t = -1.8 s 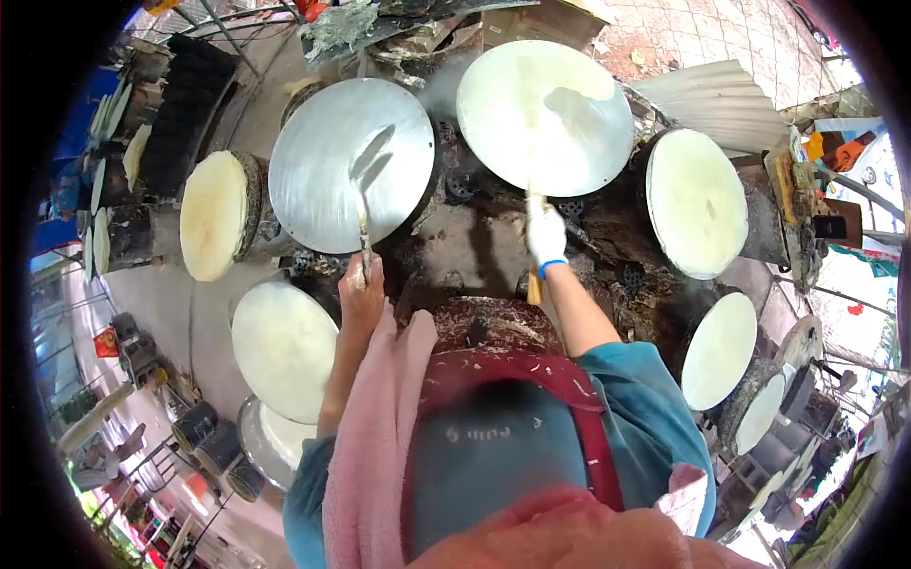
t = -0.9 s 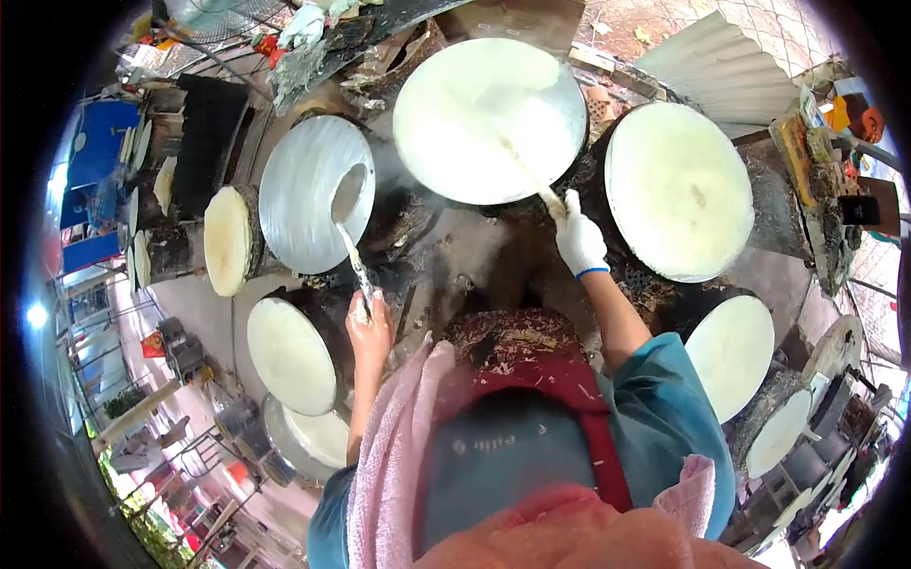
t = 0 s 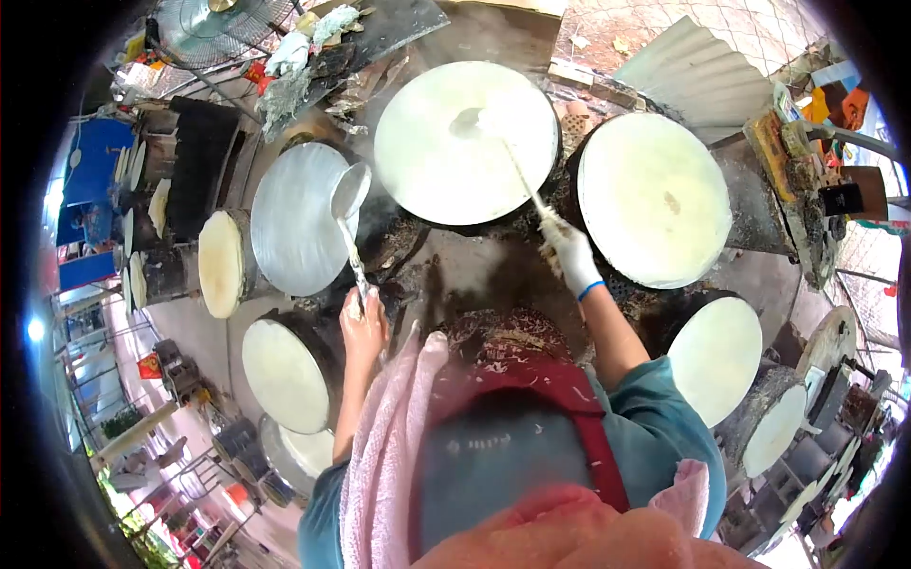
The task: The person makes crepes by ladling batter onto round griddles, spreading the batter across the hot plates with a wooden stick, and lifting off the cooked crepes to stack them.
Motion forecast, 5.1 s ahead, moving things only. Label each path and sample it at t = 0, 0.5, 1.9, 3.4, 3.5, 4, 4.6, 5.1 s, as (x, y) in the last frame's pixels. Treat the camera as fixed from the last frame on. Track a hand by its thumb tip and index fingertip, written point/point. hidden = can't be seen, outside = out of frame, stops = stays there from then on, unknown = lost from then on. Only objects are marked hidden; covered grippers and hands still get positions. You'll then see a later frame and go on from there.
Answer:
metal ladle: (352, 248) (379, 195) (433, 200) (686, 428) (687, 448) (690, 470) (640, 418) (533, 489)
long wooden spreading stick: (530, 188) (529, 187) (707, 262) (642, 556) (637, 545) (639, 546) (791, 524) (764, 421)
thin crepe with a brown spot: (655, 199) (655, 199) (656, 204) (653, 502) (648, 492) (651, 493) (761, 531) (778, 442)
left hand: (374, 289)/(377, 303) (393, 205)/(392, 221) (395, 215)/(421, 224) (669, 424)/(669, 442) (671, 446)/(669, 462) (676, 468)/(672, 483) (612, 431)/(623, 441) (505, 508)/(525, 512)
right hand: (548, 223)/(545, 228) (541, 210)/(537, 208) (659, 285)/(672, 287) (629, 541)/(631, 543) (621, 533)/(622, 535) (631, 538)/(628, 538) (780, 557)/(789, 555) (760, 445)/(766, 441)

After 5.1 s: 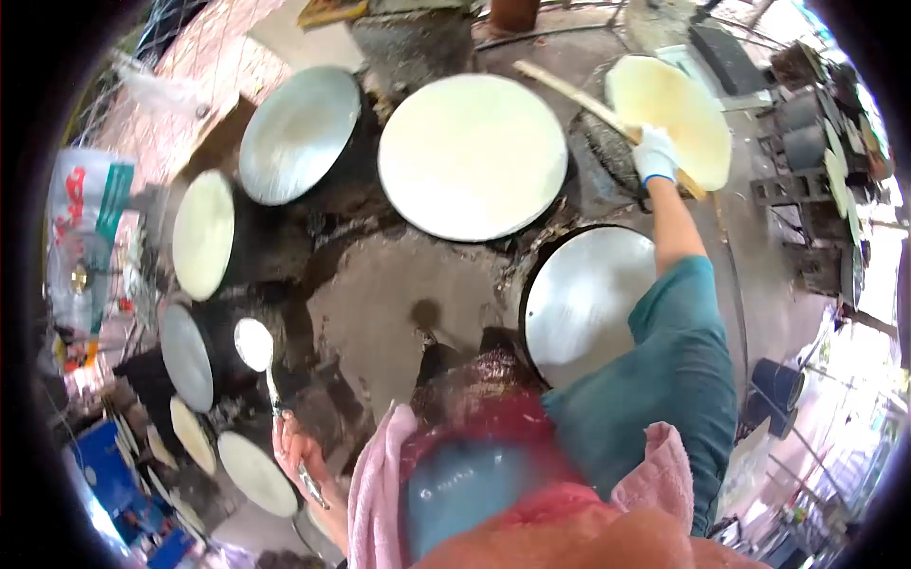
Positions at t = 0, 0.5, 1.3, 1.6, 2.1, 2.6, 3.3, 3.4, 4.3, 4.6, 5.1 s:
metal ladle: (272, 391) (314, 545) (350, 542) (341, 519) (384, 547) outside (272, 568) (257, 535) (169, 373) (159, 426) (201, 451)
long wooden spreading stick: (605, 115) (576, 315) (298, 553) (313, 490) (410, 527) (364, 514) (289, 419) (277, 396) (174, 329) (166, 337) (178, 349)
thin crepe with a brown spot: (675, 118) (656, 104) (656, 104) (656, 104) (656, 104) (656, 104) (656, 104) (656, 104) (656, 104) (656, 104) hidden
left hand: (270, 425)/(280, 419) (329, 560)/(329, 555) (358, 547)/(363, 546) (355, 524)/(360, 524) (387, 548)/(390, 546) outside (279, 568)/(283, 566) (263, 539)/(266, 540) (176, 373)/(177, 376) (167, 419)/(171, 417) (208, 450)/(213, 448)
right hand: (640, 137)/(644, 128) (459, 271)/(453, 259) (314, 554)/(312, 551) (364, 514)/(346, 497) (441, 531)/(445, 522) (412, 517)/(399, 504) (342, 438)/(336, 420) (325, 413)/(320, 396) (193, 342)/(193, 327) (180, 350)/(186, 340) (183, 346)/(190, 343)

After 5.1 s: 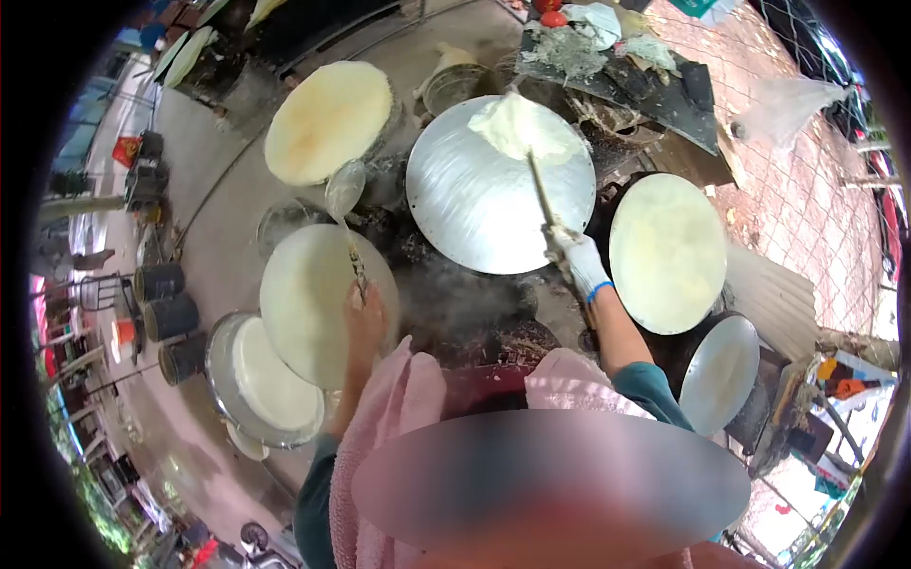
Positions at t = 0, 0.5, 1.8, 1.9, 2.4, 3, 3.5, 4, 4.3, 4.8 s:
metal ladle: (352, 248) (366, 267) (385, 300) (381, 276) (412, 245) (361, 275) (345, 333) (403, 349) (420, 327) (428, 321)
long wooden spreading stick: (542, 196) (512, 170) (519, 140) (532, 166) (531, 195) (435, 252) (458, 249) (545, 229) (551, 248) (538, 164)
left hand: (372, 286)/(374, 287) (391, 292)/(397, 305) (409, 323)/(413, 338) (405, 299)/(405, 312) (418, 279)/(408, 284) (383, 328)/(374, 312) (367, 372)/(370, 366) (429, 378)/(435, 384) (443, 365)/(449, 377) (452, 360)/(454, 370)
right hand: (558, 232)/(554, 234) (561, 212)/(560, 215) (577, 169)/(568, 165) (573, 180)/(566, 178) (574, 206)/(573, 209) (447, 274)/(447, 276) (495, 299)/(507, 299) (576, 277)/(586, 281) (579, 283)/(588, 263) (576, 235)/(584, 217)

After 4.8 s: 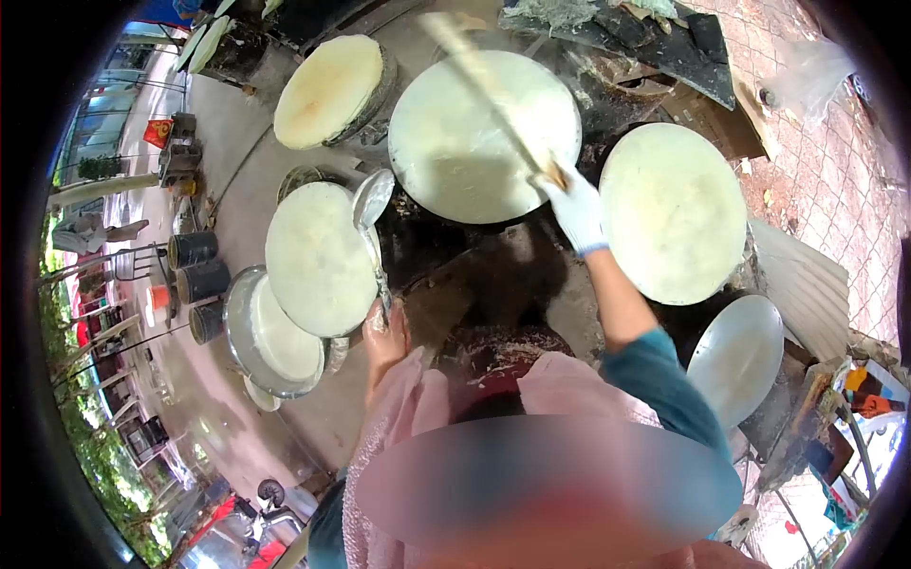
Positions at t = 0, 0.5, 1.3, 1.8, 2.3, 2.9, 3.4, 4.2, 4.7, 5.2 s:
metal ladle: (376, 260) (396, 238) (430, 190) (443, 190) (756, 429) (785, 371) (759, 309) (747, 329) (732, 340) (724, 312)
long wooden spreading stick: (501, 107) (563, 192) (504, 208) (477, 259) (710, 457) (729, 427) (744, 396) (746, 401) (757, 399) (747, 386)
left hand: (398, 301)/(401, 310) (416, 270)/(419, 284) (441, 202)/(441, 211) (435, 222)/(443, 238) (747, 430)/(734, 435) (775, 387)/(772, 379) (737, 330)/(731, 330) (726, 355)/(717, 359) (716, 363)/(704, 369) (706, 334)/(697, 330)
right hand: (545, 178)/(559, 161) (582, 227)/(576, 227) (507, 257)/(504, 256) (498, 298)/(507, 282) (661, 474)/(669, 470) (706, 439)/(700, 432) (716, 424)/(712, 422) (733, 429)/(727, 422) (743, 427)/(738, 421) (741, 427)/(740, 418)

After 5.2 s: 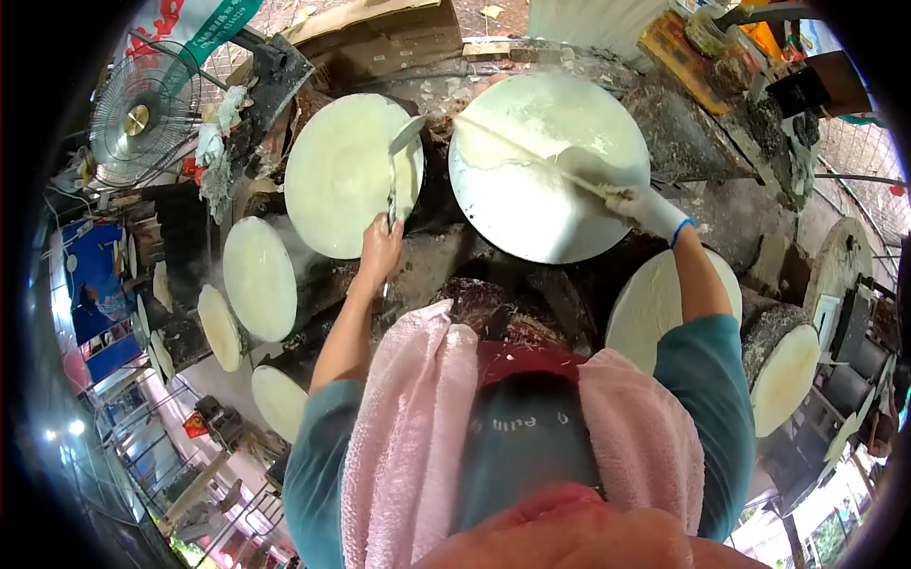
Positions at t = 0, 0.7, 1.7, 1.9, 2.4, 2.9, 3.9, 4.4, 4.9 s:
metal ladle: (393, 189) (443, 245) (322, 236) (335, 255) (370, 268) (373, 269) (538, 170) (489, 219) (341, 346)
long wooden spreading stick: (555, 168) (562, 248) (545, 234) (546, 249) (582, 248) (583, 164) (603, 278) (507, 236) (550, 264)
left hand: (400, 222)/(393, 229) (418, 279)/(410, 277) (333, 270)/(336, 276) (350, 289)/(351, 297) (384, 304)/(385, 309) (390, 306)/(391, 310) (535, 189)/(522, 201) (497, 232)/(495, 239) (343, 359)/(353, 371)
right hand: (615, 202)/(609, 194) (603, 293)/(600, 273) (533, 279)/(539, 288) (544, 283)/(545, 289) (590, 286)/(608, 274) (599, 238)/(615, 224) (583, 330)/(588, 318) (501, 302)/(497, 298) (539, 302)/(549, 284)

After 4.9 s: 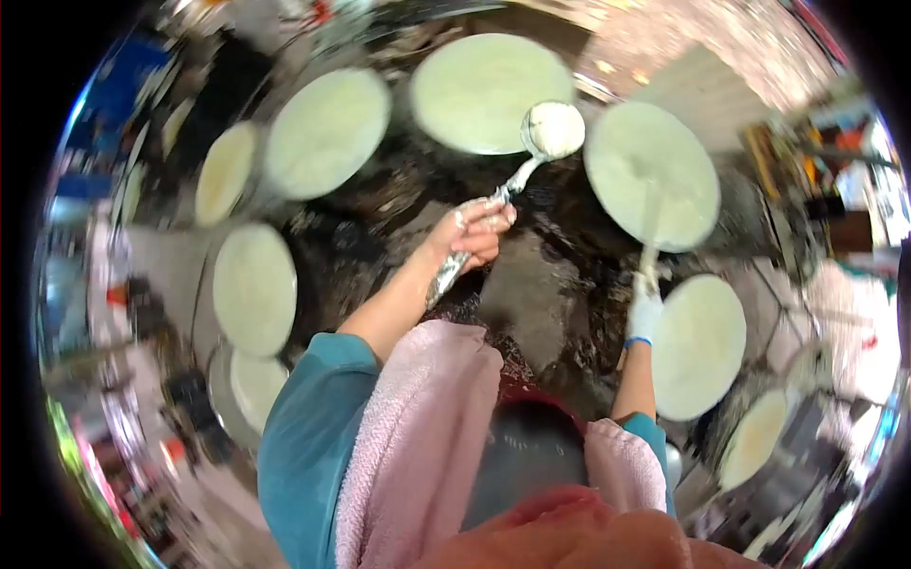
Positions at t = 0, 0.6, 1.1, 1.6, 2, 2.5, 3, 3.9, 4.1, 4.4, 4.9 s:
metal ladle: (515, 182) (245, 425) (268, 399) (283, 473) (208, 505) (262, 502) outside (662, 519) (648, 505) (629, 488) (608, 497)
long wooden spreading stick: (649, 249) (336, 333) (304, 405) (328, 473) (329, 472) (469, 489) outside (607, 549) (622, 525) stops
left hand: (493, 202)/(508, 216) (260, 436)/(265, 438) (272, 411)/(277, 416) (284, 476)/(291, 478) (212, 508)/(218, 509) (266, 507)/(276, 513) outside (630, 529)/(633, 523) (617, 513)/(611, 508) (595, 500)/(589, 501) (582, 509)/(573, 511)
right hand: (628, 277)/(635, 269) (378, 403)/(381, 381) (332, 454)/(333, 437) (360, 503)/(364, 493) (372, 518)/(373, 505) (449, 520)/(465, 515) outside (578, 550)/(580, 545) (583, 540)/(588, 536) (586, 540)/(590, 533) (600, 550)/(605, 541)

